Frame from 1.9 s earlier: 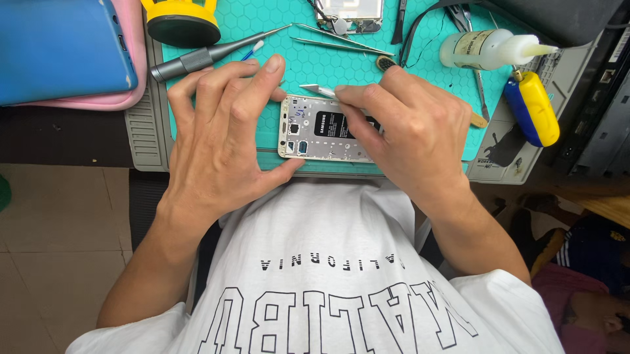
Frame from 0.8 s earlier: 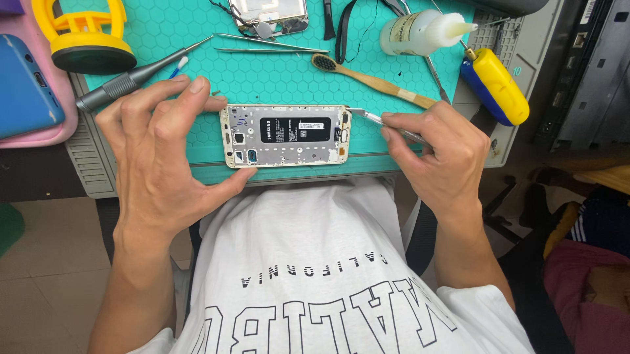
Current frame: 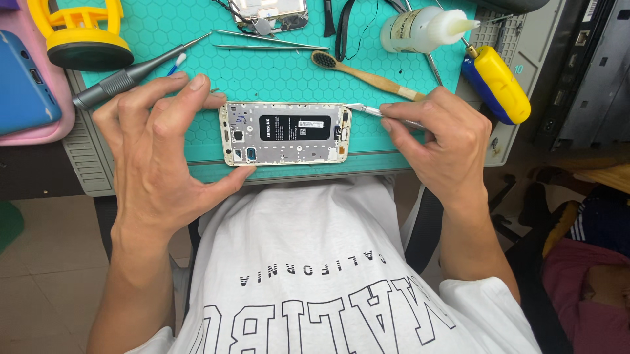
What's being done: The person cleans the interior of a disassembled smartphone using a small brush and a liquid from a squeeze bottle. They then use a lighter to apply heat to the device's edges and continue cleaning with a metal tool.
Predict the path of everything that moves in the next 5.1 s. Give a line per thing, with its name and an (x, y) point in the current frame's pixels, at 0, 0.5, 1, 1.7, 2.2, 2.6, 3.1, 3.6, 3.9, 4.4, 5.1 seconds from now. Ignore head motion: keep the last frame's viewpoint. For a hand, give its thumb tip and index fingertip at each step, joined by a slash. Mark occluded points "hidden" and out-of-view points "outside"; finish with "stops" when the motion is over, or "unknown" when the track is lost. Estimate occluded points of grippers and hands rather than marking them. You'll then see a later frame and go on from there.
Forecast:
silver craft knife: (392, 117) (389, 114) (383, 114) (376, 113) (377, 114) (376, 113) (374, 113) (347, 110) (318, 108) (271, 105) (329, 144)
left hand: (256, 156)/(201, 86) (257, 153)/(201, 84) (255, 156)/(202, 84) (261, 154)/(202, 84) (261, 152)/(203, 86) (261, 151)/(204, 85) (262, 150)/(206, 86) (262, 151)/(205, 90) (262, 151)/(205, 89) (255, 158)/(200, 85) (279, 125)/(275, 137)
right hand: (388, 109)/(387, 113) (386, 108)/(386, 109) (386, 108)/(388, 114) (382, 112)/(382, 113) (383, 111)/(384, 113) (383, 110)/(384, 113) (378, 110)/(383, 114) (357, 103)/(358, 111) (328, 99)/(328, 108) (284, 93)/(280, 101) (331, 148)/(339, 144)

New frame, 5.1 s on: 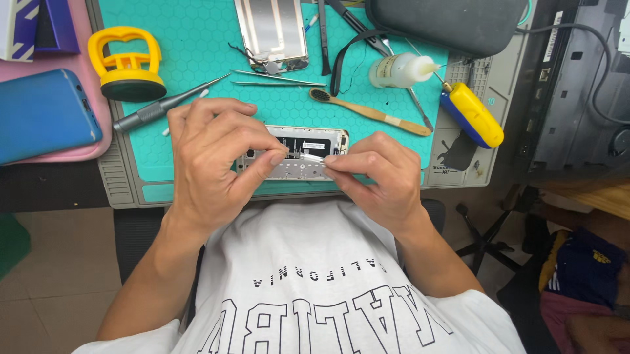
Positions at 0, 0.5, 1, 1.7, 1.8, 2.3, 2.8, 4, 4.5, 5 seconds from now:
silver craft knife: (325, 161) (428, 146) (400, 163) (382, 122) (376, 121) stops
translucent squeeze bottle: (400, 71) (400, 71) (400, 71) (400, 71) (400, 71) (386, 94) (328, 168) (325, 137) (339, 140) (360, 145)
left hand: (282, 144)/(278, 154) (295, 110)/(283, 123) (386, 155)/(380, 151) (271, 113)/(280, 104) (275, 133)/(271, 111) (272, 185)/(207, 115) (255, 168)/(216, 114) (254, 162)/(215, 141) (253, 163)/(232, 149) (257, 164)/(232, 151)
right hand: (327, 165)/(333, 161) (416, 147)/(424, 145) (396, 170)/(410, 167) (385, 120)/(396, 121) (389, 110)/(417, 101) (370, 104)/(391, 79) (330, 186)/(330, 151) (322, 152)/(329, 121) (337, 155)/(343, 124) (359, 159)/(366, 130)

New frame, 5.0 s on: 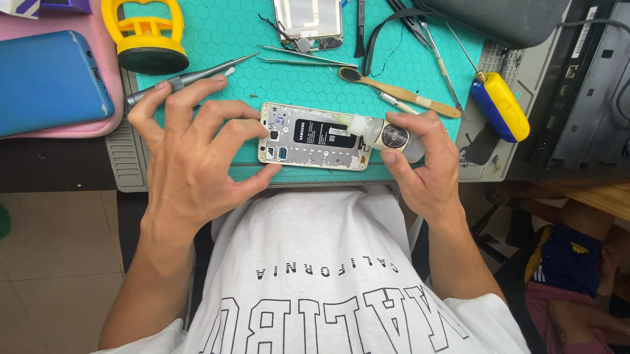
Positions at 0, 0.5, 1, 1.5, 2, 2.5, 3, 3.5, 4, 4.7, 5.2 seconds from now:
translucent squeeze bottle: (388, 136) (411, 143) (413, 144) (437, 156) (434, 152) (440, 158) (439, 179) (431, 184) (437, 178) (444, 166) (413, 185)
left hand: (279, 150)/(257, 136) (281, 151)/(257, 134) (285, 148)/(258, 132) (283, 145)/(258, 133) (285, 144)/(259, 131) (285, 145)/(259, 131) (287, 146)/(258, 130) (287, 146)/(260, 128) (286, 146)/(257, 127) (285, 145)/(260, 128) (272, 155)/(264, 104)
right hand: (387, 150)/(394, 120) (412, 160)/(417, 127) (413, 158)/(419, 128) (439, 173)/(444, 142) (435, 168)/(441, 138) (443, 173)/(446, 144) (442, 194)/(444, 166) (433, 196)/(434, 171) (438, 190)/(440, 164) (447, 180)/(449, 152) (417, 201)/(417, 171)

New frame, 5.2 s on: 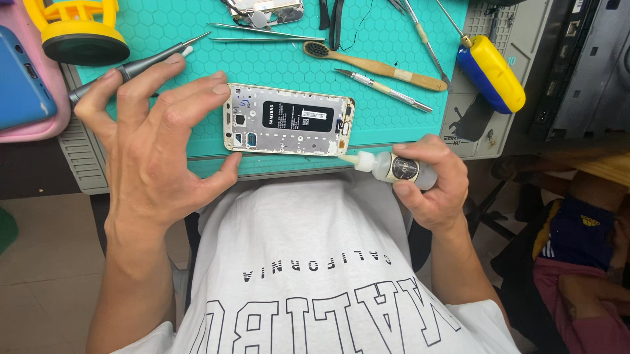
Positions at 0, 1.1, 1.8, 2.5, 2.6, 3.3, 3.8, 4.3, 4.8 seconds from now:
translucent squeeze bottle: (397, 168) (316, 159) (322, 163) (354, 164) (355, 165) (364, 165) (386, 170) (391, 172) (411, 173)
right hand: (400, 185)/(402, 152) (315, 176)/(320, 141) (320, 181)/(327, 147) (354, 183)/(362, 147) (354, 184)/(360, 149) (361, 182)/(370, 150) (387, 187)/(395, 155) (391, 190)/(398, 157) (410, 186)/(419, 158)

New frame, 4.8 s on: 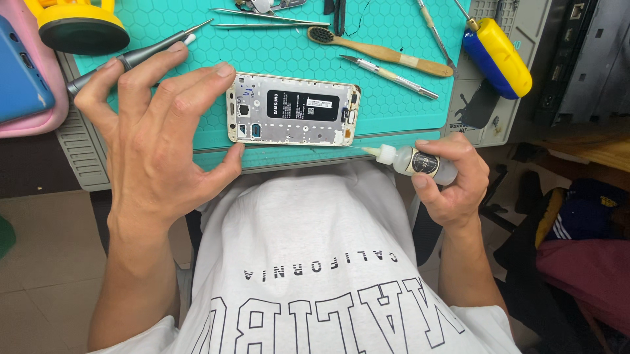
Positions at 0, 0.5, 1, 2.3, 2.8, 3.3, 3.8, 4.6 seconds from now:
translucent squeeze bottle: (417, 162) (492, 79) (422, 15) (436, 4) stops
bamboo toothbrush: (381, 53) (381, 53) (381, 53) (381, 53) (381, 53) (379, 68) (394, 155) (333, 145)
blue cotton swab: (187, 41) (187, 41) (187, 41) (271, 94) (230, 78) (194, 63) stops
left hand: (240, 134)/(224, 75) (261, 133)/(238, 70) (220, 99)/(200, 93) (259, 83)/(257, 96) (220, 58)/(232, 64) (259, 134)/(256, 74) (260, 130)/(239, 67) (259, 131)/(235, 55)
right hand: (417, 175)/(424, 147) (465, 104)/(528, 59) (393, 35)/(446, 8) (353, 116)/(363, 97) (417, 74)/(423, 52) (412, 70)/(418, 79) (407, 159)/(402, 150) (351, 146)/(336, 141)

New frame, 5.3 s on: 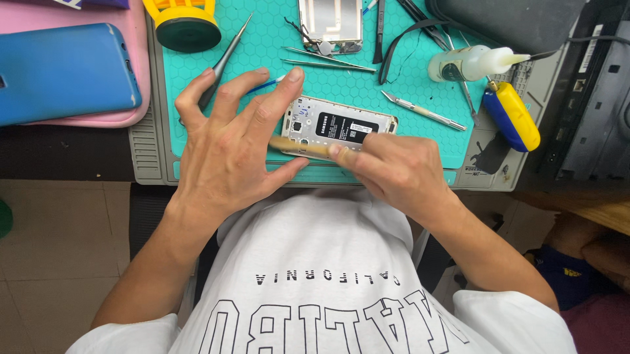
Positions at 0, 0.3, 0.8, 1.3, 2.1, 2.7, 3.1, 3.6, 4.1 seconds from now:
bamboo toothbrush: (330, 151) (326, 153) (325, 155) (344, 113) (429, 134) (440, 161) (438, 170) (448, 166) (439, 174)
opened Samsung phone frame: (339, 131) (338, 129) (339, 128) (338, 131) (345, 128) (351, 129) stops
left hand: (307, 158)/(293, 78) (305, 161)/(292, 75) (303, 159)/(289, 73) (310, 149)/(276, 108) (324, 145)/(290, 106) (329, 147)/(293, 102) stops
right hand: (344, 152)/(335, 149) (342, 156)/(333, 153) (344, 155)/(330, 154) (359, 117)/(347, 117) (431, 138)/(427, 137) (434, 162)/(433, 164) (429, 170)/(429, 170) (441, 167)/(441, 169) (430, 176)/(430, 176)

